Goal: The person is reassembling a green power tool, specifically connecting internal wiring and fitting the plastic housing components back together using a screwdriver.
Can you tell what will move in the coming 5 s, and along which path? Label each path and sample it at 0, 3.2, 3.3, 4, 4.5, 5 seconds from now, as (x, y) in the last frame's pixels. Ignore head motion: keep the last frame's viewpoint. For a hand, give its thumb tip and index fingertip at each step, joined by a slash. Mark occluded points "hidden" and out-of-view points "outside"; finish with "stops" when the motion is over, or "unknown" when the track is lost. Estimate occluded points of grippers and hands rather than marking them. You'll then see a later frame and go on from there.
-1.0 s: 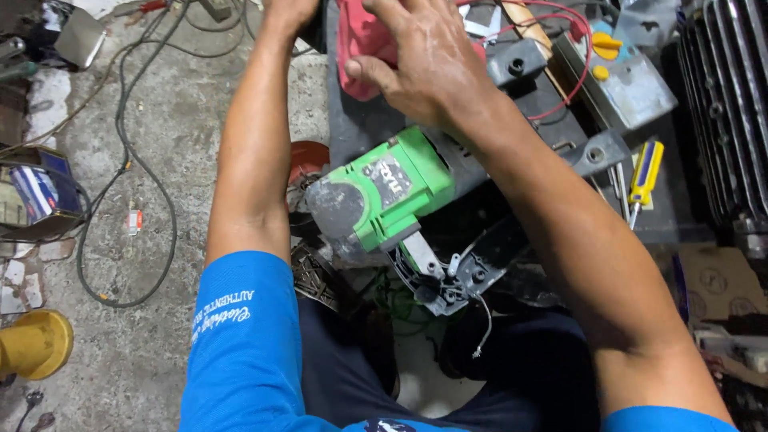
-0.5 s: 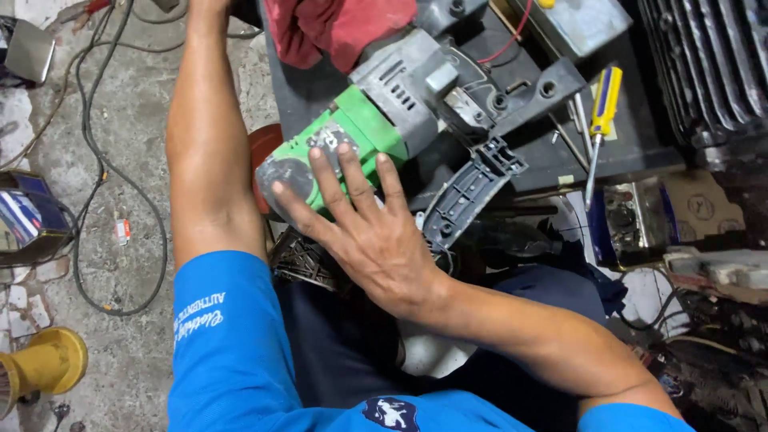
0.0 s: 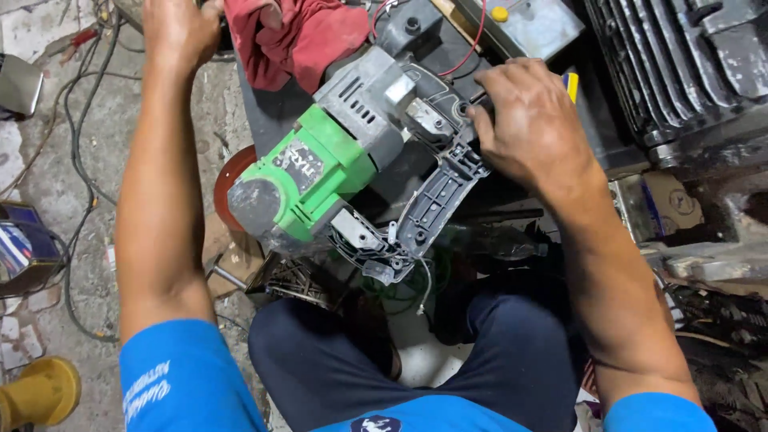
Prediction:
green and grey power tool: (319, 156) (319, 156) (319, 156) (361, 171) (398, 184) (396, 190)
left hand: (217, 1)/outside (265, 119)/(269, 85) (257, 146)/(262, 113) (334, 209)/(303, 179) (429, 244)/(352, 204) (292, 179)/(227, 163)
right hand: (477, 106)/(482, 76) (432, 133)/(426, 131) (390, 244)/(397, 213) (407, 253)/(393, 212) (471, 245)/(449, 200) (479, 237)/(452, 197)

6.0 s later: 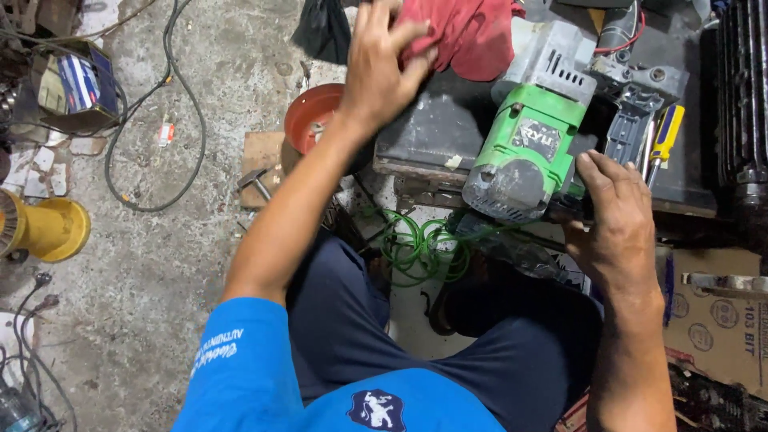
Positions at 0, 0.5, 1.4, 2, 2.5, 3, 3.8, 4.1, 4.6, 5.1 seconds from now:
green and grey power tool: (535, 128) (586, 168) stops
red cloth: (456, 34) (458, 31) (465, 47) stops
black plastic bag: (322, 29) (322, 29) (330, 44) (333, 30) (305, 29) (319, 51) (315, 51) (322, 47) (315, 53) (320, 54)
cylindrical metal motor armature: hidden hidden outside outside outside hidden hidden (350, 13) hidden hidden
left hand: (428, 52)/(426, 38) (422, 93)/(431, 48) (310, 3)/outside outside outside outside outside outside outside outside
right hand: (565, 220)/(582, 159) (597, 141)/(582, 105) (360, 20)/outside (372, 27)/outside outside outside outside outside outside outside

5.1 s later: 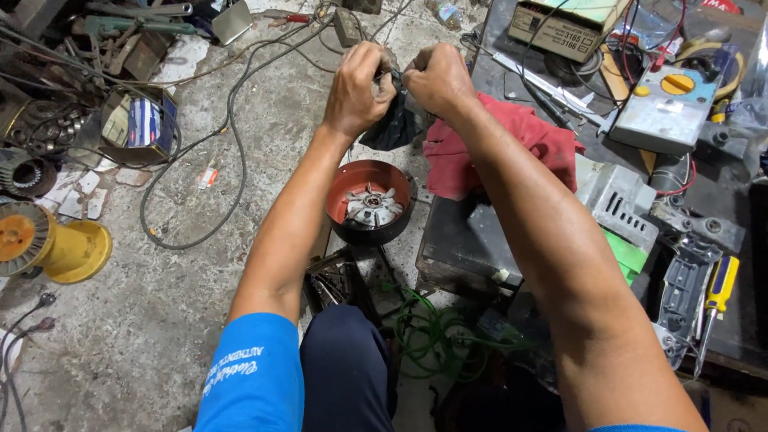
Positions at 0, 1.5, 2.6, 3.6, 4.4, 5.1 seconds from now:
black plastic bag: (391, 120) (404, 106) (402, 107) (400, 112) (399, 120) (407, 124)
left hand: (381, 71)/(387, 69) (399, 102)/(389, 95) (392, 97)/(389, 81) (380, 94)/(381, 84) (387, 103)/(384, 95) (394, 111)/(393, 100)
right hand: (417, 77)/(410, 79) (411, 70)/(401, 58) (424, 80)/(401, 57) (409, 77)/(386, 72) (410, 78)/(400, 73) (418, 89)/(395, 79)

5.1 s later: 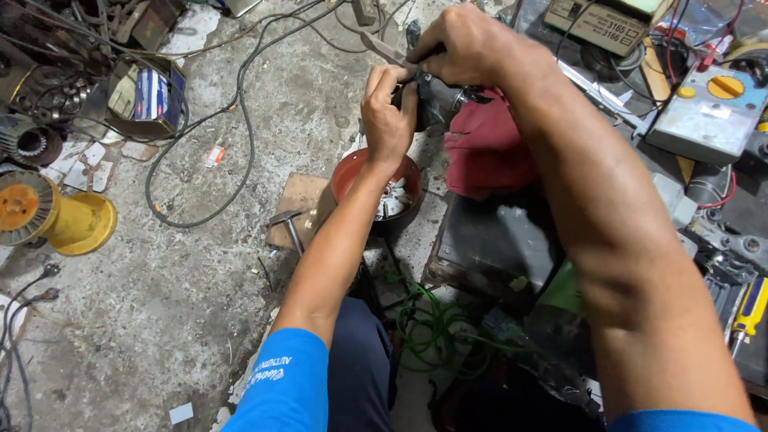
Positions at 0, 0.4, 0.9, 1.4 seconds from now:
right hand: (440, 66)/(415, 54) (439, 66)/(444, 53) (443, 57)/(432, 56) (427, 44)/(436, 43)

